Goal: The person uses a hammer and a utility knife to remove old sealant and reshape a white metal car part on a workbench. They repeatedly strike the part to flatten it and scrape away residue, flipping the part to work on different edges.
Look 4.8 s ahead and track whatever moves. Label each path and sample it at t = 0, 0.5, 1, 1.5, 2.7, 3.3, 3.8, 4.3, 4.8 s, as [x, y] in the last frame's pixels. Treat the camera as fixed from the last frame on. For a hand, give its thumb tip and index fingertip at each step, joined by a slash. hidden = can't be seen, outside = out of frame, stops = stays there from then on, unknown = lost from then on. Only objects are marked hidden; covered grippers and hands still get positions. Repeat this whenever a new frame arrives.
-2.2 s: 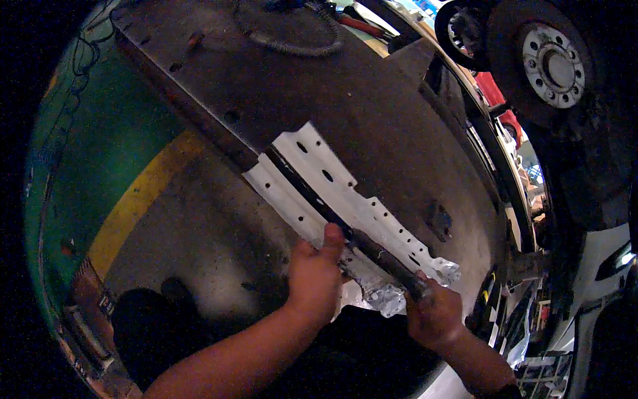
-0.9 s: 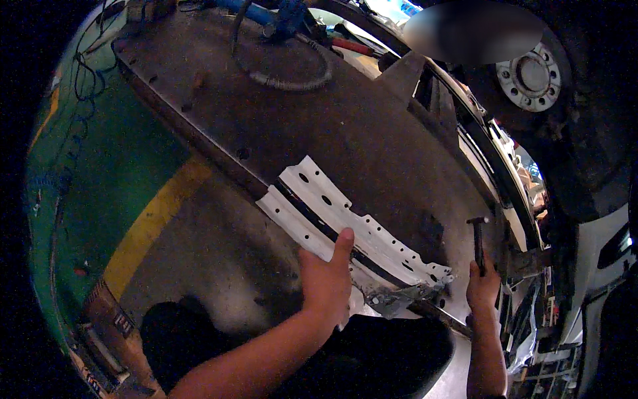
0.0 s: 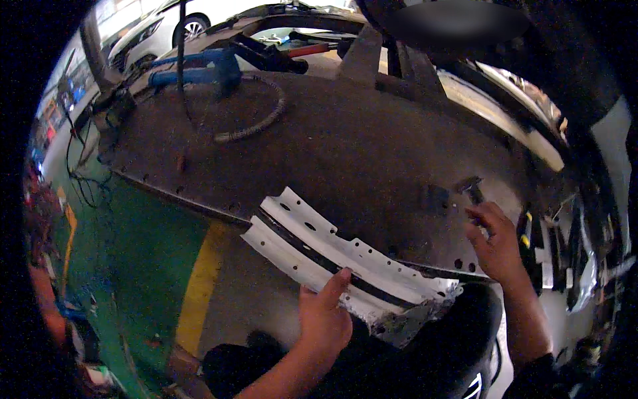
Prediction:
white metal car panel with black sealant strip: [339, 267] [317, 262] [319, 263] [318, 265] [319, 262] [355, 251] [369, 248] [364, 243] [356, 243]
dark hammer: [480, 202] [483, 223] stops
left hand: [345, 273]/[330, 260] [326, 294]/[309, 271] [352, 311]/[328, 279] [354, 296]/[332, 278] [346, 306]/[329, 277] [344, 301]/[357, 283] [372, 324]/[366, 304] [386, 320]/[351, 277] [376, 313]/[339, 271]
right hand: [468, 231]/[470, 211] [367, 286]/[353, 288] [375, 290]/[362, 300] [375, 297]/[367, 303] [379, 292]/[368, 302] [391, 273]/[374, 279] [398, 264]/[383, 262] [401, 271]/[387, 268] [396, 282]/[386, 276]

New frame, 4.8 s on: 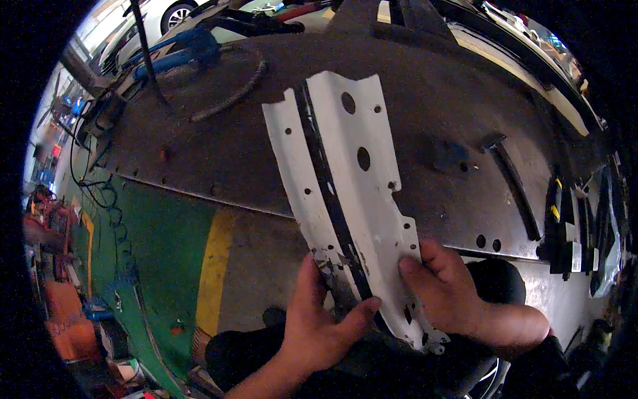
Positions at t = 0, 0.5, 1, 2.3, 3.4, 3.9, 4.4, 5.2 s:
white metal car panel with black sealant strip: [351, 214] [333, 225] [324, 255] [391, 190] [376, 197] [367, 200] [372, 208] [213, 283]
left hand: [374, 302]/[332, 250] [348, 285]/[302, 237] [362, 288]/[253, 210] [430, 347]/[389, 283] [360, 293]/[339, 257] [350, 284]/[344, 284] [322, 282]/[314, 269] [245, 324]/[234, 302]
right hand: [402, 263]/[392, 253] [393, 277]/[381, 261] [369, 305]/[364, 296] [421, 245]/[410, 231] [409, 262]/[399, 246] [404, 272]/[397, 249] [399, 262]/[392, 248] [309, 340]/[302, 315]

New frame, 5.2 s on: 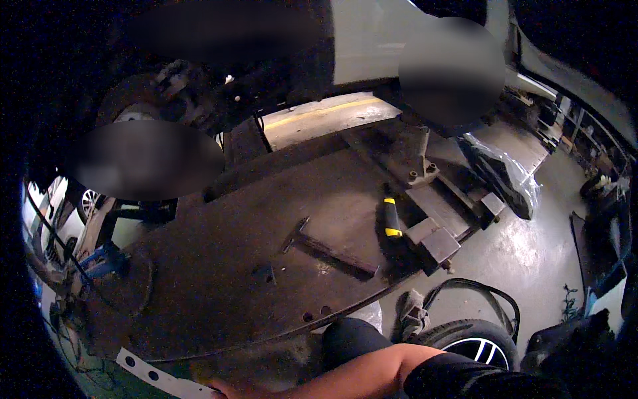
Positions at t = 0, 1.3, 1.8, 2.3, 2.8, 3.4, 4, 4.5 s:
white metal car panel with black sealant strip: [174, 384] outside [295, 390] [296, 387] [294, 386] [299, 386] stops
yellow and black utility knife: [391, 214] [382, 226] [356, 385] [353, 377] [316, 388] [322, 390] [333, 394] outside
left hand: outside/[196, 397] [215, 388]/[228, 376] [271, 382]/[282, 371] [276, 372]/[287, 365] [276, 371]/[288, 367] [281, 370]/[292, 367] [285, 374]/[295, 371] [287, 373]/[296, 369]
right hand: outside/[223, 391] [393, 217]/[383, 210] [365, 388]/[377, 395] [369, 382]/[357, 377] [333, 389]/[340, 383] [338, 391]/[343, 383] [350, 397]/[353, 389] outside/[370, 396]

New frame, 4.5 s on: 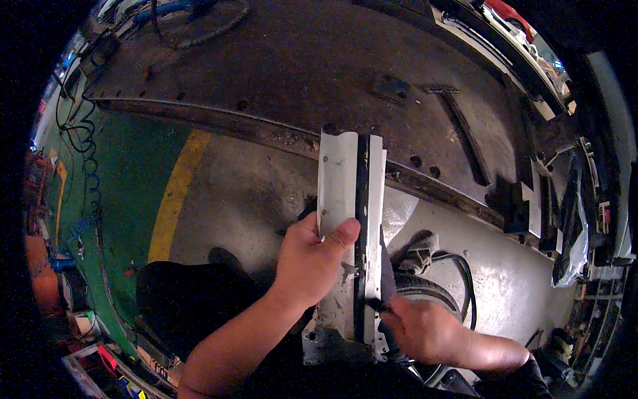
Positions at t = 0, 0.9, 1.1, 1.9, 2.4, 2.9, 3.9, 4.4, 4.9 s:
white metal car panel with black sealant strip: [354, 251] [365, 248] [367, 250] [362, 245] [368, 247] [369, 252] [374, 244] stops
yellow and black utility knife: [378, 305] [383, 282] [383, 296] [386, 305] [386, 289] [382, 314] [407, 306] [393, 297] [382, 322]
left hand: [355, 220]/[354, 222] [373, 221]/[369, 224] [371, 222]/[368, 226] [366, 216]/[364, 219] [379, 221]/[370, 223] [374, 228]/[368, 229] [380, 211]/[372, 216] [387, 211]/[377, 218] [381, 209]/[372, 216]
right hand: [388, 320]/[398, 313] [393, 297]/[404, 291] [392, 311]/[402, 305] [398, 317]/[405, 312] [396, 301]/[408, 299] [387, 329]/[399, 325] [417, 315]/[418, 304] [401, 310]/[413, 305] [390, 332]/[406, 328]

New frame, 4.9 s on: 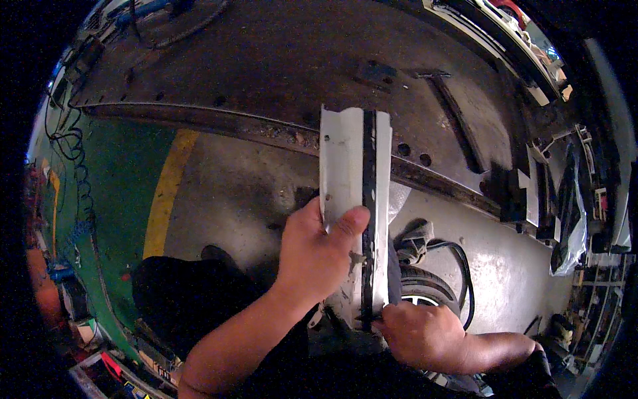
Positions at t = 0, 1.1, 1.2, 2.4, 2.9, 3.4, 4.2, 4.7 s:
white metal car panel with black sealant strip: [359, 237] [366, 243] [366, 244] [374, 242] [381, 245] [366, 240] [377, 238] [375, 233]
yellow and black utility knife: [375, 319] [379, 313] [379, 313] [383, 311] [385, 329] [376, 326] [386, 327] [385, 343]
left hand: [366, 204]/[359, 210] [377, 214]/[367, 216] [377, 214]/[367, 215] [385, 214]/[374, 213] [390, 221]/[378, 218] [380, 216]/[367, 212] [390, 213]/[376, 213] [385, 212]/[373, 208]
right hand: [383, 329]/[399, 324] [384, 325]/[400, 323] [384, 326]/[401, 324] [386, 325]/[402, 324] [386, 340]/[402, 338] [382, 336]/[397, 333] [388, 340]/[402, 335] [390, 357]/[400, 353]

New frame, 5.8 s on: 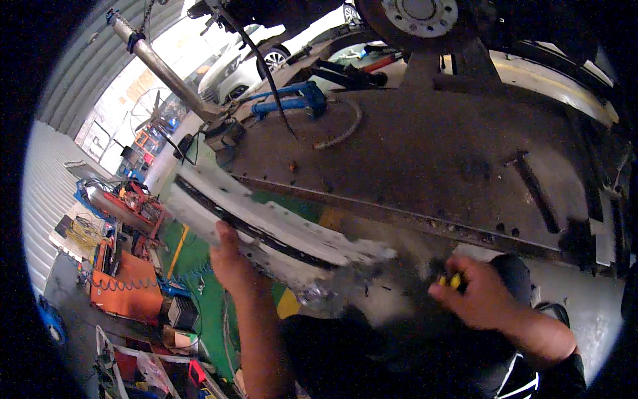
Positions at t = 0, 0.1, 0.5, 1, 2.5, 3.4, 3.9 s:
white metal car panel with black sealant strip: [274, 237] [294, 232] [375, 218] [380, 176] [384, 176] [383, 177] [363, 179]
yellow and black utility knife: [452, 282] [467, 230] [444, 239] [462, 211] [463, 212] [464, 219] [513, 152]
left hand: [223, 219]/[235, 212] [239, 210]/[255, 201] [348, 184]/[360, 187] [401, 210]/[376, 177] [403, 223]/[390, 192] [382, 192]/[377, 186] [354, 193]/[359, 181]
right hand: [434, 291]/[447, 279] [439, 238]/[450, 232] [424, 247]/[428, 240] [434, 221]/[438, 214] [434, 217]/[438, 212] [439, 221]/[438, 214] [504, 156]/[519, 146]

